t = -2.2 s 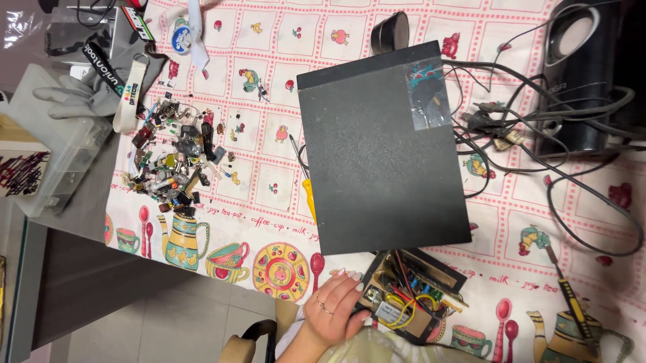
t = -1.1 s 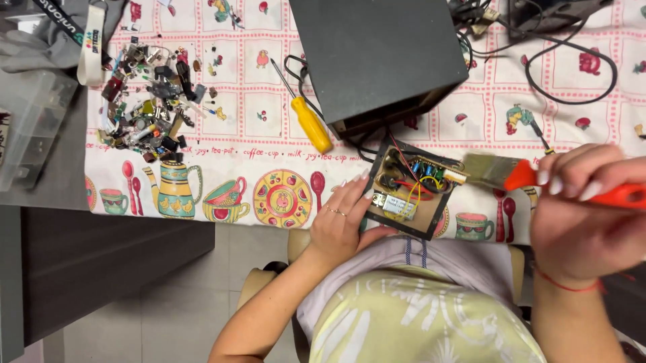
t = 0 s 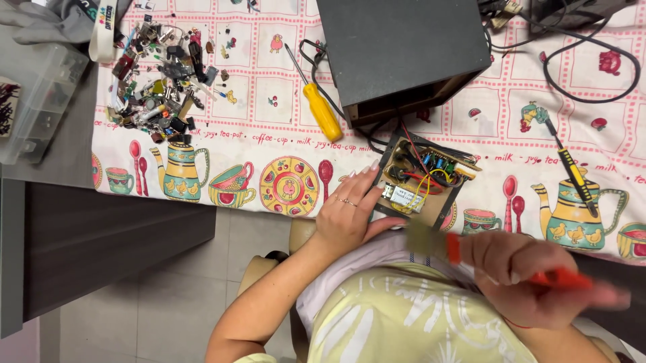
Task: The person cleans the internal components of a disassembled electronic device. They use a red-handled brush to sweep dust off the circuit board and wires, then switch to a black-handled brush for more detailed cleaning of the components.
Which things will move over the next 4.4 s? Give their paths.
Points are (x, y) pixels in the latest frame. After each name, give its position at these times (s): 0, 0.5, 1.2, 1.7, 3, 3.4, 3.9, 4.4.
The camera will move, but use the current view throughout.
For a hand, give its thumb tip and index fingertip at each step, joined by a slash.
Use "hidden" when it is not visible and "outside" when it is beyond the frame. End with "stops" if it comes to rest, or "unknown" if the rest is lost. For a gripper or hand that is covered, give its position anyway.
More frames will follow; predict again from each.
red-handled paintbrush: (490, 255) (506, 256) (536, 263) (534, 258) (479, 208) stops
left hand: (406, 224)/(381, 185) (405, 223)/(379, 187) (374, 183)/(391, 180) (393, 179)/(405, 180) (378, 167)/(392, 166) (372, 161)/(380, 156) (302, 158)/(313, 146) (394, 179)/(378, 192)
right hand: (611, 294)/(520, 279) (634, 311)/(541, 279) (627, 270)/(568, 274) (629, 265)/(554, 268) (452, 204)/(455, 217) stops

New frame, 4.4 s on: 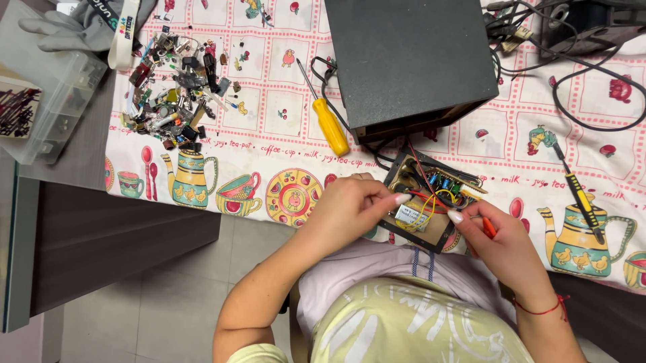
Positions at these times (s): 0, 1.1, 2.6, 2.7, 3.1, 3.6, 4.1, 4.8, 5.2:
left hand: (401, 195)/(384, 207) (407, 199)/(401, 205) (360, 168)/(348, 167) (370, 172)/(367, 163) (393, 188)/(410, 179) (365, 179)/(364, 180) (360, 181)/(373, 170) (394, 188)/(405, 178) (387, 186)/(390, 180)

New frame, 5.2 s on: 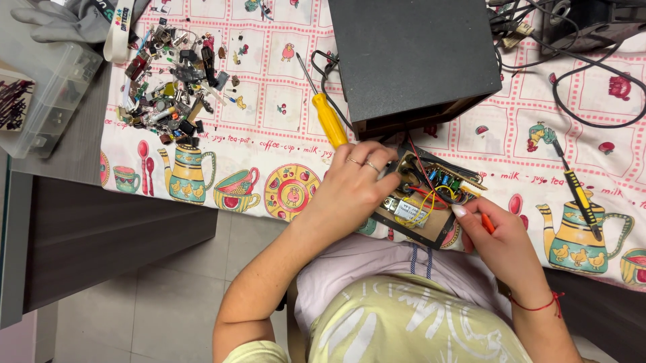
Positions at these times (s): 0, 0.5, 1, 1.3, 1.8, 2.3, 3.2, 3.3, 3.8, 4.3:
left hand: (388, 182)/(391, 176) (381, 188)/(385, 183) (378, 198)/(386, 188) (385, 197)/(387, 187) (386, 188)/(386, 186) (359, 173)/(358, 171) (386, 185)/(385, 185) stops

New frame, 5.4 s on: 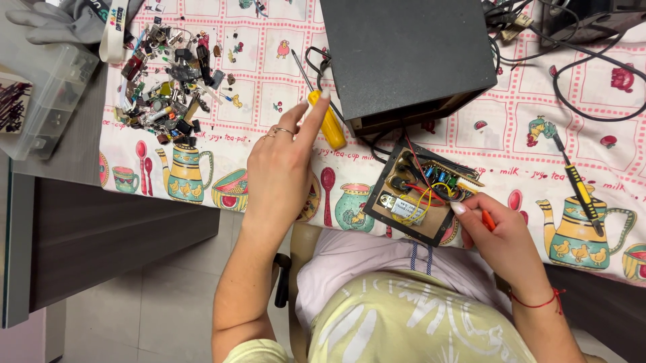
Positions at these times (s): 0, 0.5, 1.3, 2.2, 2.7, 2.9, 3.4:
red-handled paintbrush: (489, 220) (489, 219) (491, 221) (493, 220) (493, 219) (498, 223) outside
left hand: (292, 152)/(322, 102) (283, 172)/(314, 100) (362, 154)/(340, 178) (387, 167)/(368, 184) (426, 224)/(381, 215) (419, 241)/(410, 189) (433, 257)/(402, 198)
right hand: (458, 207)/(460, 227) (459, 208)/(460, 226) (462, 208)/(463, 227) (464, 207)/(464, 226) (464, 206)/(465, 225) (469, 212)/(466, 224) (622, 154)/(628, 168)

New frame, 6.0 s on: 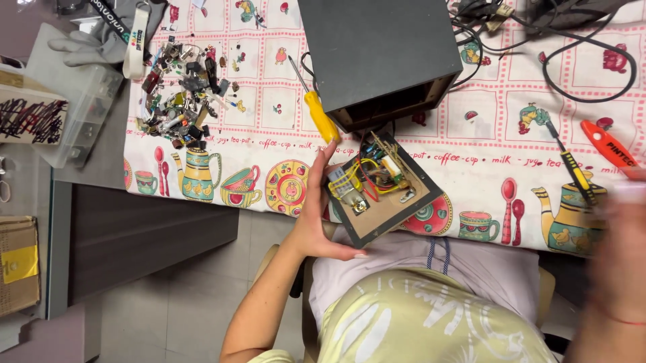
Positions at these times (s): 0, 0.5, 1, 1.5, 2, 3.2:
black-edged panel with circuit board and wires: (380, 189) (376, 195) (381, 193) (364, 193) stops
orange-handled screwdriver: hidden (446, 204) (445, 224) (411, 241) (415, 223) (461, 170)
left hand: (365, 256)/(322, 152) (363, 264)/(336, 162) (345, 246)/(336, 186) (317, 207)/(342, 204) (317, 197)/(335, 191) (322, 194)/(332, 186)
right hand: (575, 199)/(594, 180) (425, 198)/(441, 218) (431, 244)/(426, 233) (397, 223)/(405, 256) (406, 233)/(401, 215) (467, 167)/(465, 165)

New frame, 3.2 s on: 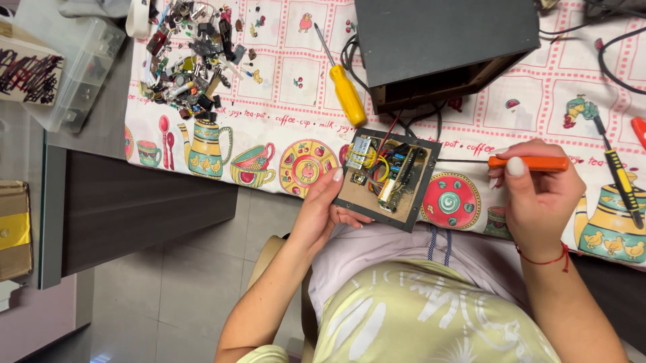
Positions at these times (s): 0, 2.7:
orange-handled screwdriver: (500, 162) outside

